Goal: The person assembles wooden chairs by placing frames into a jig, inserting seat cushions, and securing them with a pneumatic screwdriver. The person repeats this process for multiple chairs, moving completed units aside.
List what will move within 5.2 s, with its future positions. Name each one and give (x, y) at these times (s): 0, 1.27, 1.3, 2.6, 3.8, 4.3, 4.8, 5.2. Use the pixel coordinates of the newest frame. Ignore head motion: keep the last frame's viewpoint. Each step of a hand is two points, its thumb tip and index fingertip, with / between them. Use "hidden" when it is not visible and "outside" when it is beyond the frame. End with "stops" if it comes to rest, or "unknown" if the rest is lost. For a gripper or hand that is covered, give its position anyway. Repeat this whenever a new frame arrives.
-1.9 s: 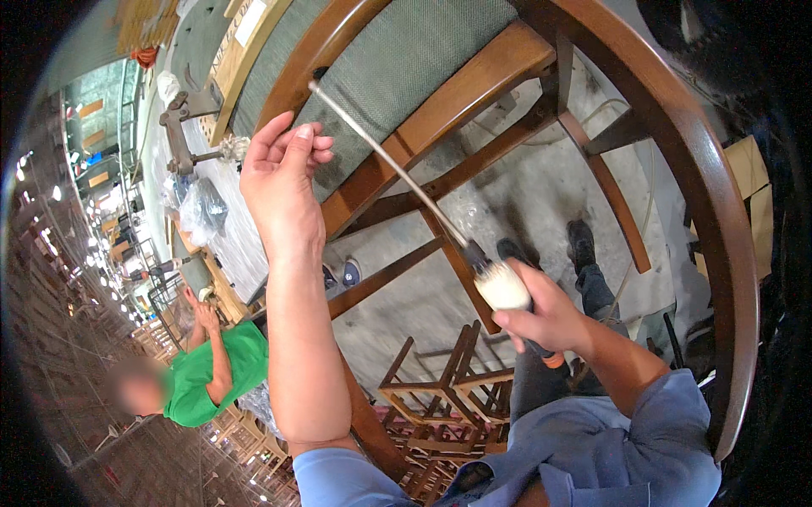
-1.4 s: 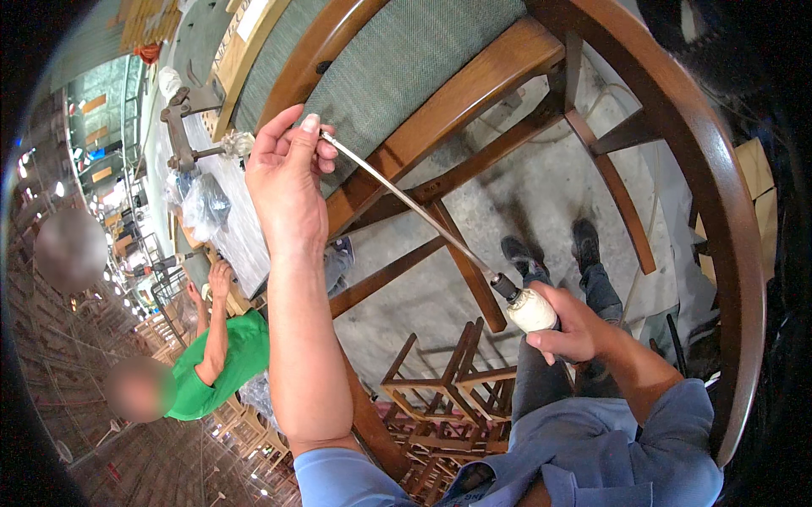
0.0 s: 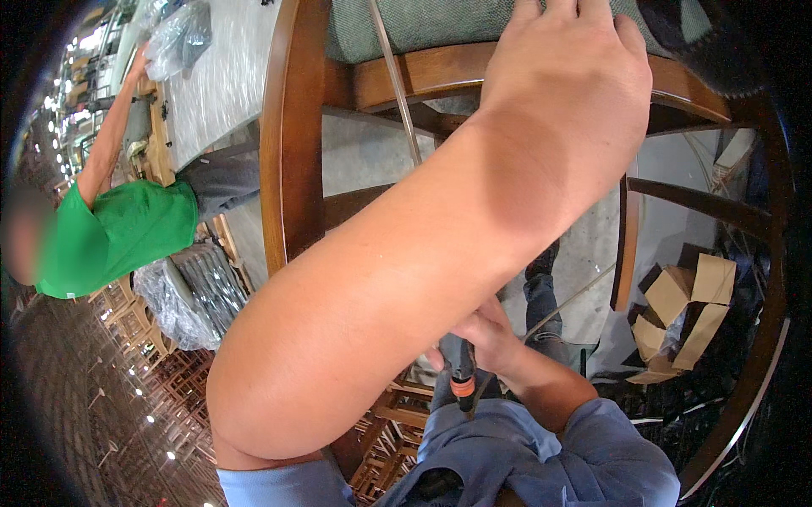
pneumatic screwdriver with long bit: (454, 349) (428, 342) (427, 340) (535, 322) hidden hidden hidden hidden
left hand: (621, 80)/(618, 30) (602, 92)/(609, 27) (602, 97)/(610, 26) (580, 100)/(598, 27) (649, 176)/(645, 79) unknown
right hand: (434, 314)/(414, 264) (405, 305)/(390, 269) (404, 303)/(390, 269) (531, 350)/(521, 328) unknown

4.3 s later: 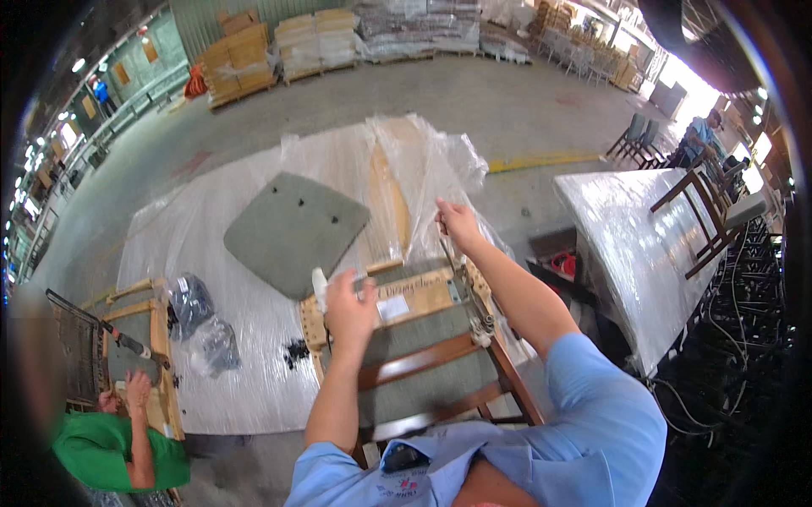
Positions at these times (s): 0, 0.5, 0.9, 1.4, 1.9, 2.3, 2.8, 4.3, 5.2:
wooden chair with green backrest: (425, 395) (425, 395) (425, 395) (419, 376) (401, 382) (426, 420) (479, 468) (724, 264) (702, 231)
toggle clamp with white-wrapped handle: (322, 302) (320, 319) (318, 309) (325, 313) stops
left hand: (367, 289)/(350, 276) (304, 257)/(306, 270) (286, 256)/(301, 269) (333, 395)/(335, 395) (340, 397)/(341, 400) (345, 453)/(346, 455) (414, 493)/(413, 479) (691, 306)/(684, 301) (720, 265)/(716, 250)
right hand: (433, 203)/(437, 223) (446, 237)/(453, 246) (443, 234)/(449, 239) (482, 350)/(495, 343) (476, 345)/(476, 348) (499, 398)/(497, 389) (556, 478)/(565, 469) (777, 299)/(784, 296) (735, 238)/(737, 235)

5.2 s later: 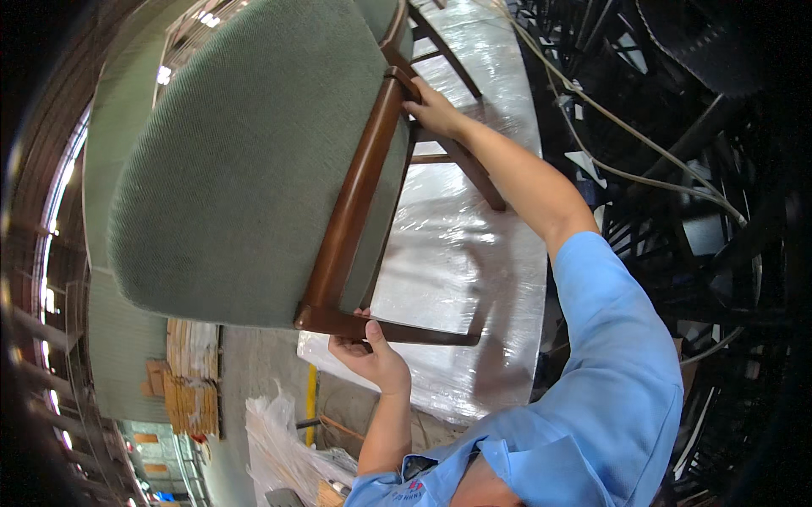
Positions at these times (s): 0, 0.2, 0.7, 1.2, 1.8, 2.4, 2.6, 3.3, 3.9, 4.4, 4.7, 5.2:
wooden chair with green backrest: (362, 215) (351, 217) (351, 191) (363, 247) stops
green backrest cushion with three brackets: (284, 498) (284, 498) (284, 498) (284, 498) (284, 498) (284, 498) (284, 498) outside outside outside outside outside
left hand: (366, 329)/(338, 328) (362, 324)/(332, 326) (371, 318)/(345, 308) (466, 458)/(465, 453) outside outside outside outside outside outside outside outside
right hand: (393, 109)/(393, 90) (388, 110)/(393, 89) (359, 186)/(362, 178) outside outside outside outside outside outside outside outside outside

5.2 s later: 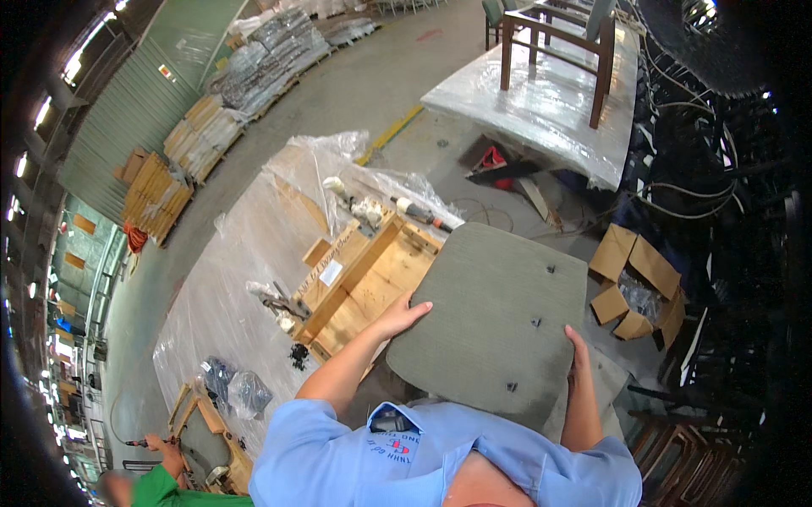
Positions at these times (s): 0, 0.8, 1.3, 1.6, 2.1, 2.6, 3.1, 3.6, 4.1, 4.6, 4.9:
green backrest cushion with three brackets: (495, 323) (387, 312) (379, 308) (385, 299) stops
bare wooden chair frame: hidden hidden hidden hidden hidden outside outside outside (541, 497) (540, 471) (574, 421)
left hand: (429, 304)/(423, 295) (366, 343)/(358, 324) (366, 347)/(361, 332) (361, 357)/(358, 345) (369, 375)/(371, 368) (474, 419)/(477, 414) (533, 442)/(534, 435) (451, 395)/(448, 391) (470, 407)/(467, 401) (447, 411)/(445, 408) (451, 398)/(452, 396)
right hand: (566, 329)/(555, 327) (445, 333)/(445, 335) (435, 300)/(453, 312) (497, 328)/(492, 328) (439, 323)/(453, 328) (527, 449)/(526, 452) (504, 493)/(498, 495) outside outside (548, 489)/(557, 484) (598, 442)/(605, 440)

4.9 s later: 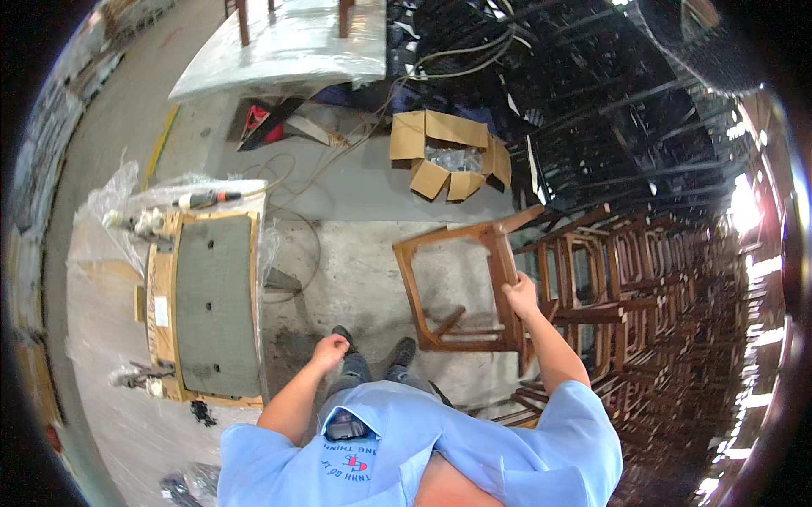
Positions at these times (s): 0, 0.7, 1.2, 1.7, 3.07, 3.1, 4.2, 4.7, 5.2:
bare wooden chair frame: (467, 285) (410, 189) (427, 205) (425, 240) (350, 305) (347, 307) (246, 310) (253, 307) (255, 309)
left hand: (346, 345)/(345, 343) (394, 282)/(363, 258) (413, 266)/(387, 247) (400, 291)/(376, 278) (375, 399)/(357, 409) (371, 403)/(356, 412) (242, 406)/(252, 403) (241, 403)/(255, 400) (242, 401)/(258, 397)
right hand: (505, 286)/(510, 281) (490, 199)/(486, 200) (483, 202)/(481, 206) (455, 201)/(445, 208) (392, 222)/(376, 217) (385, 217)/(364, 214) (247, 209)/(243, 205) stops

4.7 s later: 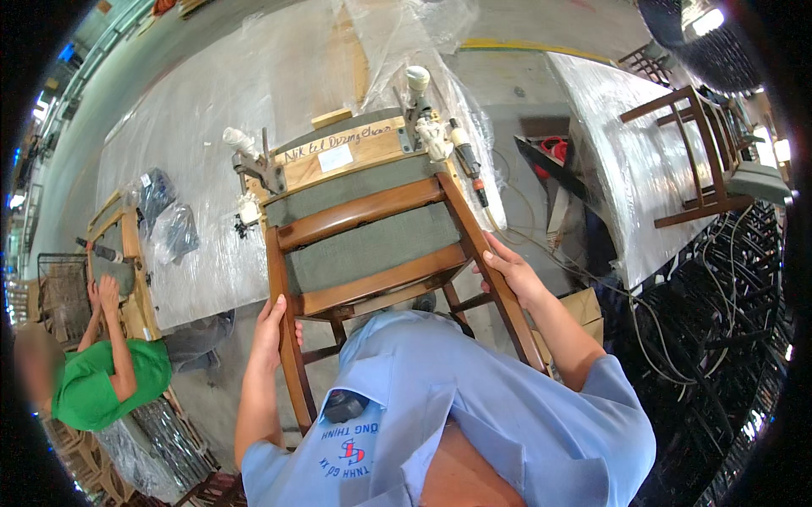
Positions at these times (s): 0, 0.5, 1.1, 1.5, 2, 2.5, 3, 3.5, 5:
toggle clamp with white-wrapped handle: (254, 165) (254, 165) (254, 165) (254, 165) (254, 165) (254, 165) (254, 165) (254, 165) (283, 168)
left hand: (281, 295)/(289, 299) (283, 292)/(293, 298) (285, 292)/(296, 305) (284, 254)/(297, 267) (279, 249)/(294, 254) (282, 253)/(299, 256) (282, 254)/(300, 258) (287, 256)/(301, 264) (288, 262)/(304, 272)
right hand: (486, 252)/(484, 233) (486, 250)/(482, 234) (481, 248)/(480, 235) (453, 202)/(449, 215) (449, 204)/(448, 213) (449, 204)/(453, 211) (440, 195)/(449, 188) (324, 203)/(329, 169) (236, 126)/(257, 129)

